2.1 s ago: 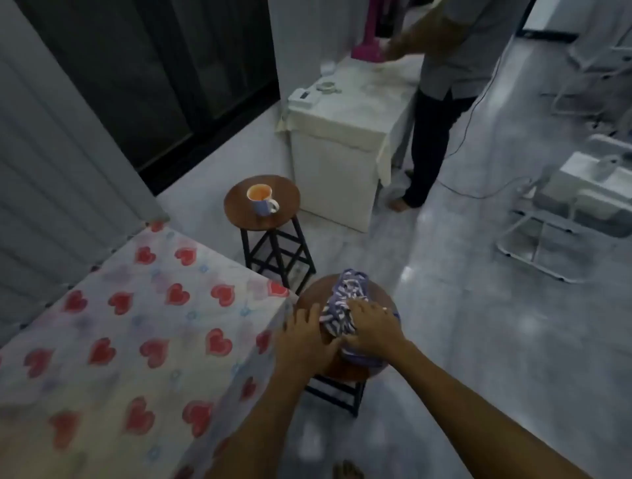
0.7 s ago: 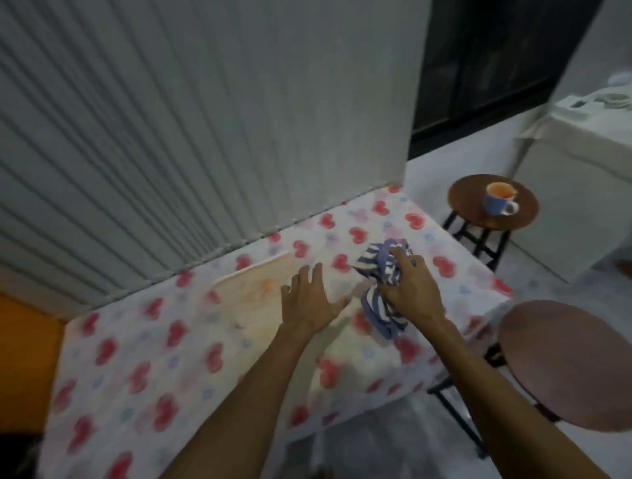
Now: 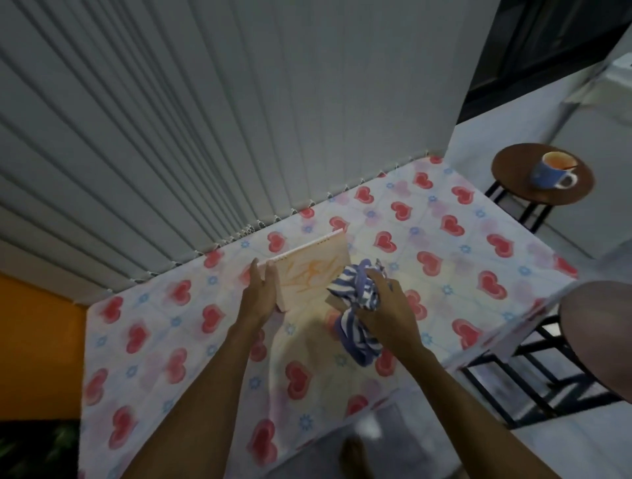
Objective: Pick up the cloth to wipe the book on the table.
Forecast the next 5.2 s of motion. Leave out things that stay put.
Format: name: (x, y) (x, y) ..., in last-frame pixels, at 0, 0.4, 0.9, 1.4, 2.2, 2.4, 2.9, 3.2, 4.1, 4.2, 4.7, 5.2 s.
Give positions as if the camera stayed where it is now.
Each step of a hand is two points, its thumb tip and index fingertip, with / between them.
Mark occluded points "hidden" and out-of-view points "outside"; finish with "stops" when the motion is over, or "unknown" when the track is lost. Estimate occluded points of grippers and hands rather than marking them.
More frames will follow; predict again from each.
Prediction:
blue and white striped cloth: (357, 306) (354, 293) (323, 272) (342, 266) (307, 253) (313, 258) (311, 262) (326, 241) (332, 236) (334, 235) (358, 224) (354, 272)
cream spiral-bound book: (308, 270) (310, 267) (316, 255) (298, 276) (293, 261) (288, 273) (289, 266) (299, 281) (297, 269) (297, 267) (285, 256) (288, 271)
left hand: (270, 262)/(264, 262) (265, 252)/(277, 266) (266, 265)/(283, 278) (268, 270)/(281, 275) (265, 275)/(277, 281) (262, 276)/(277, 285) (257, 276)/(272, 285) (261, 276)/(273, 278) (251, 262)/(263, 261) (247, 259)/(258, 258) (229, 248)/(244, 250) (242, 254)/(255, 252)
right hand: (363, 308)/(369, 283) (357, 291)/(364, 265) (305, 287)/(312, 259) (324, 258)/(328, 243) (284, 276)/(285, 263) (290, 272)/(293, 258) (292, 285)/(289, 268) (306, 233)/(309, 226) (321, 223)/(324, 218) (326, 217)/(330, 212) (347, 192)/(354, 198) (331, 248)/(326, 249)

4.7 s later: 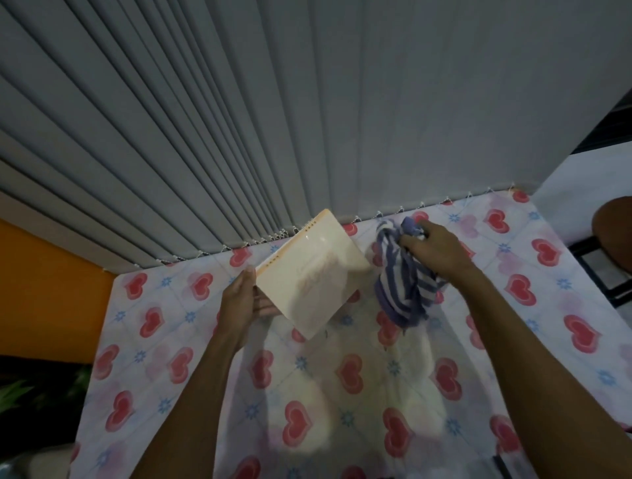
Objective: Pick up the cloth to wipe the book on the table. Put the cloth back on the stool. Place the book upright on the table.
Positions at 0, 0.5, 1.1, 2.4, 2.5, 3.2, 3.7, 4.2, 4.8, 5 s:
blue and white striped cloth: (405, 274) (385, 330) (375, 336) (390, 335) (405, 341) outside outside outside outside outside
cream spiral-bound book: (314, 274) (314, 292) (314, 303) (322, 292) stops
left hand: (251, 270)/(267, 274) (264, 278)/(278, 279) (269, 287)/(282, 287) (303, 305)/(294, 291) (344, 325)/(335, 305) outside outside outside (436, 380)/(405, 345) (350, 368)/(321, 341)
right hand: (402, 233)/(408, 240) (366, 295)/(359, 291) (361, 304)/(367, 279) (386, 313)/(399, 310) (406, 323)/(422, 322) outside outside outside (486, 362)/(509, 327) (399, 342)/(417, 308)

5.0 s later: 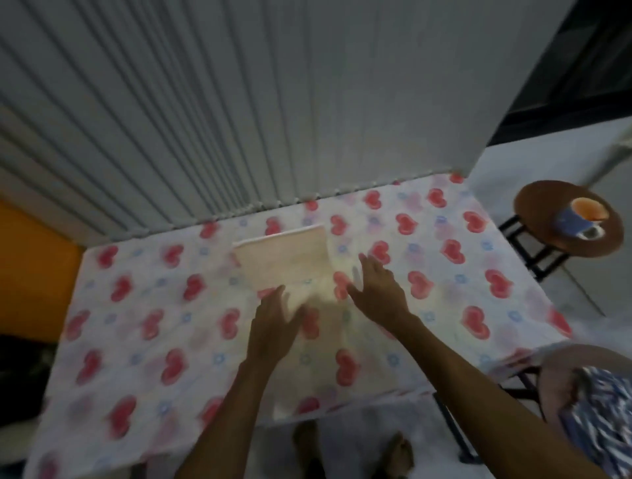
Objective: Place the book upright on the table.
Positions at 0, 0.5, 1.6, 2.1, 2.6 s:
cream spiral-bound book: (283, 259) (293, 259) (289, 219) (281, 213) (283, 212)
left hand: (304, 306)/(281, 288) (259, 267)/(238, 251) (262, 207)/(249, 203) (257, 196)/(249, 196) (260, 196)/(249, 194)
right hand: (346, 282)/(362, 257) (314, 260)/(323, 242) (312, 216)/(318, 193) (308, 211)/(310, 180) (301, 213)/(310, 183)

